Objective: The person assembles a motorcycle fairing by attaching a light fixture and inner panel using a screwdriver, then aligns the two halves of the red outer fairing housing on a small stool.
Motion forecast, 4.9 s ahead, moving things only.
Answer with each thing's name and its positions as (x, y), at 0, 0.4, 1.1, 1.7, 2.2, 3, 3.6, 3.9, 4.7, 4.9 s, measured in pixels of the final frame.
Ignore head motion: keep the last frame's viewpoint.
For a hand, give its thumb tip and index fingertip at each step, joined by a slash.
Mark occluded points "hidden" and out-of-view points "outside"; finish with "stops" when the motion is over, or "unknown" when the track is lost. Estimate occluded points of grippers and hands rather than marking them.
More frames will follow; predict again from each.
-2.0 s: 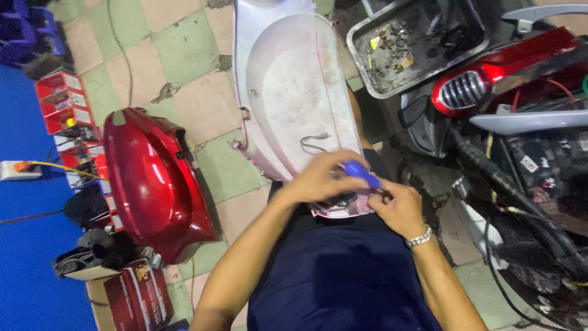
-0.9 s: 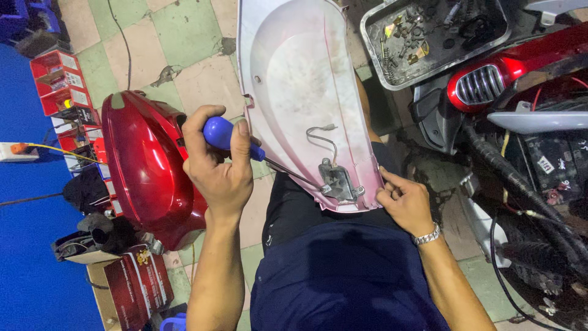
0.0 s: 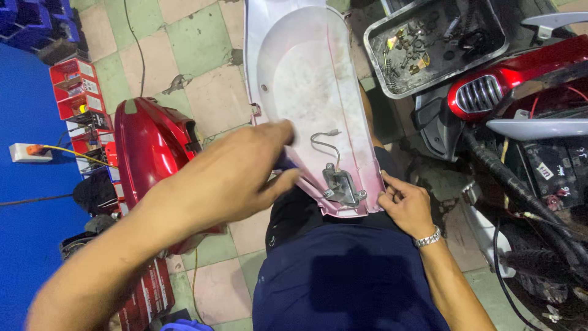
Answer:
blue-handled screwdriver: (290, 169) (290, 176) (302, 188) (307, 192) (318, 202) (298, 198) (286, 116) (379, 70) (437, 43) (437, 43)
red fairing half with white inside: (308, 92) (308, 92) (310, 93) (312, 94) (313, 92) (312, 91) (314, 89) (311, 77) stops
left hand: (300, 174)/(291, 152) (297, 186)/(296, 166) (287, 182)/(273, 177) (292, 202)/(282, 192) (286, 208)/(274, 205) (280, 204)/(271, 191) (275, 132)/(258, 121) (383, 75)/(378, 66) (410, 48)/(394, 34) (361, 94)/(354, 72)

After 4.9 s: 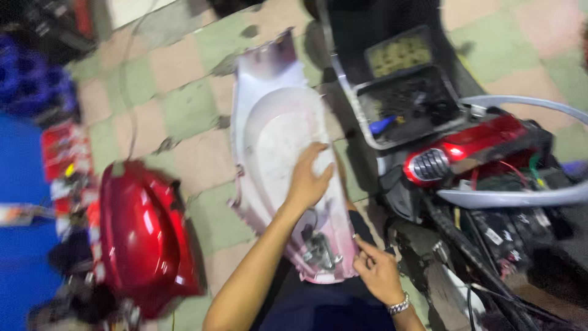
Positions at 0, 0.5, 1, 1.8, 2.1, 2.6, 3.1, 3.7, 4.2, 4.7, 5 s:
red fairing half with white inside: (283, 152) (254, 169) (212, 198) (154, 176) (166, 167) (189, 169) (199, 173) (188, 173) (185, 170) (201, 164) (200, 164)
glossy red fairing half: (147, 237) (147, 237) (147, 237) (147, 237) (147, 237) (147, 237) (147, 237) (147, 237) (147, 237) (147, 237) (152, 225)
left hand: (326, 169)/(319, 150) (213, 240)/(203, 220) (134, 238)/(164, 240) (189, 179)/(189, 191) (213, 187)/(209, 197) (230, 190)/(226, 198) (250, 192)/(244, 197) (241, 182)/(236, 181) (218, 199)/(215, 196) (186, 243)/(192, 238) (157, 241)/(159, 235)
right hand: (355, 259)/(355, 237) (351, 260)/(351, 237) (333, 276)/(333, 251) (268, 248)/(273, 236) (270, 241)/(273, 232) (282, 241)/(282, 233) (282, 241)/(287, 228) (263, 205)/(263, 196) (247, 201)/(249, 190) (253, 196)/(255, 191) (250, 195)/(253, 191)

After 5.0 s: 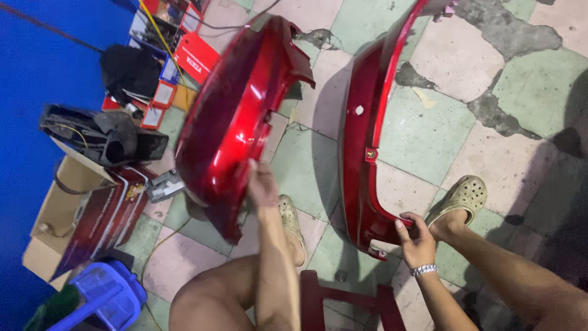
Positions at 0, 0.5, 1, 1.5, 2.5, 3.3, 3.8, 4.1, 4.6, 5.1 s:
red fairing half with white inside: (365, 124) (363, 122) (355, 134) (374, 103) (375, 102) (381, 107) (390, 113) (380, 107) (378, 105) (373, 105)
glossy red fairing half: (239, 124) (86, 3) (382, 102) (514, 145) (493, 152) (498, 144) (494, 146) (495, 149) (498, 148) (499, 153)
left hand: (248, 165)/(254, 159) (77, 167)/(43, 142) unknown
right hand: (398, 223)/(401, 217) (394, 221)/(402, 211) (381, 221)/(384, 223) (394, 222)/(398, 224) (399, 228)/(401, 228) (421, 226)/(423, 223) (430, 246)/(439, 220) (427, 244)/(427, 226) (433, 245)/(432, 229) (438, 250)/(435, 236)

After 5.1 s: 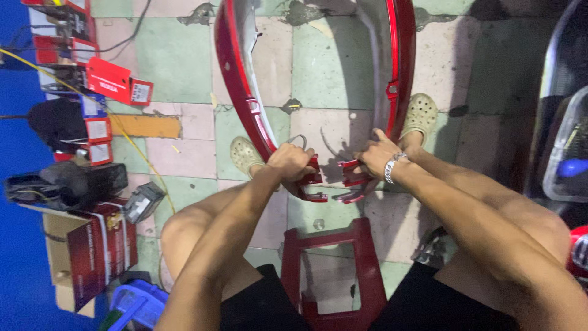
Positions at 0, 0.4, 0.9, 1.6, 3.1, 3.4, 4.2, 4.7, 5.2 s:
red fairing half with white inside: (235, 60) (234, 65) (232, 70) (231, 75) (230, 88) (233, 94) (241, 92) (247, 80) (249, 78)
glossy red fairing half: (397, 51) (393, 56) (393, 59) (392, 62) (397, 72) (416, 97) (407, 96) (398, 75) (393, 72)
left hand: (315, 171)/(306, 157) (312, 174)/(306, 161) (309, 176)/(301, 166) (308, 178)/(300, 165) (298, 183)/(290, 172) (303, 181)/(295, 171) (308, 180)/(301, 169) (316, 179)/(311, 164) (320, 178)/(312, 166)
right hand: (357, 168)/(355, 156) (344, 171)/(349, 159) (344, 171)/(347, 157) (342, 171)/(346, 156) (372, 176)/(370, 164) (388, 193)/(384, 187) (373, 184)/(371, 179) (344, 177)/(348, 168) (338, 175)/(343, 165)

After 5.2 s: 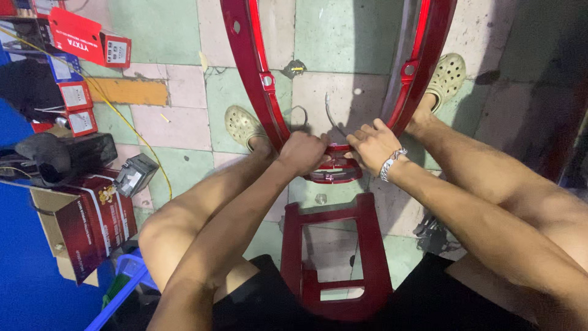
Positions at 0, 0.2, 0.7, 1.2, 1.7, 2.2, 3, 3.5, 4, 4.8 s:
red fairing half with white inside: (246, 39) (247, 40) (241, 37) (243, 41) (238, 44) (239, 43) (242, 3) (252, 42) (211, 28) (438, 17)
glossy red fairing half: (425, 35) (421, 39) (443, 40) (423, 40) (423, 27) (423, 29) outside outside outside outside
left hand: (329, 161)/(320, 146) (331, 161)/(321, 147) (341, 156)/(322, 141) (319, 174)/(293, 170) (318, 167)/(306, 166) (317, 163)/(312, 168) (262, 56)/(235, 41) unknown
right hand: (349, 158)/(356, 147) (350, 157)/(356, 147) (346, 154)/(349, 139) (350, 171)/(353, 179) (350, 173)/(346, 171) (351, 173)/(345, 178) (342, 131)/(326, 147) (328, 148)/(316, 163) (351, 152)/(359, 170) outside

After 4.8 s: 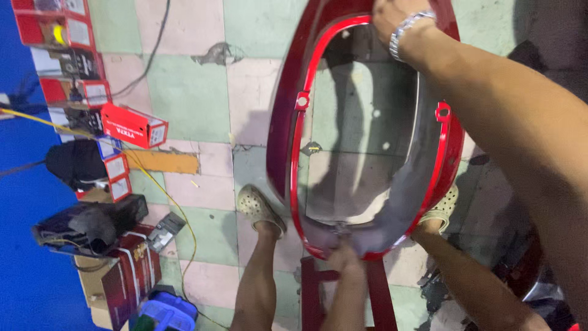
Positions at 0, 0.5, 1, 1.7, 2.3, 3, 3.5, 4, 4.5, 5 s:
red fairing half with white inside: (439, 143) (433, 128) (432, 134) (433, 156) (429, 152) (431, 152) (431, 152) (394, 139) (422, 147) (409, 131)
glossy red fairing half: (288, 133) (290, 162) (306, 235) (317, 313) (322, 297) outside outside (255, 172) (250, 160) (262, 154)
left hand: (341, 235)/(329, 252) (367, 237)/(360, 243) (352, 246)/(348, 244) (348, 244)/(342, 238) (353, 242)/(351, 237) (345, 241)/(310, 231) (352, 250)/(357, 246) (284, 206)/(285, 203) (295, 188)/(291, 187) (306, 219)/(296, 214)

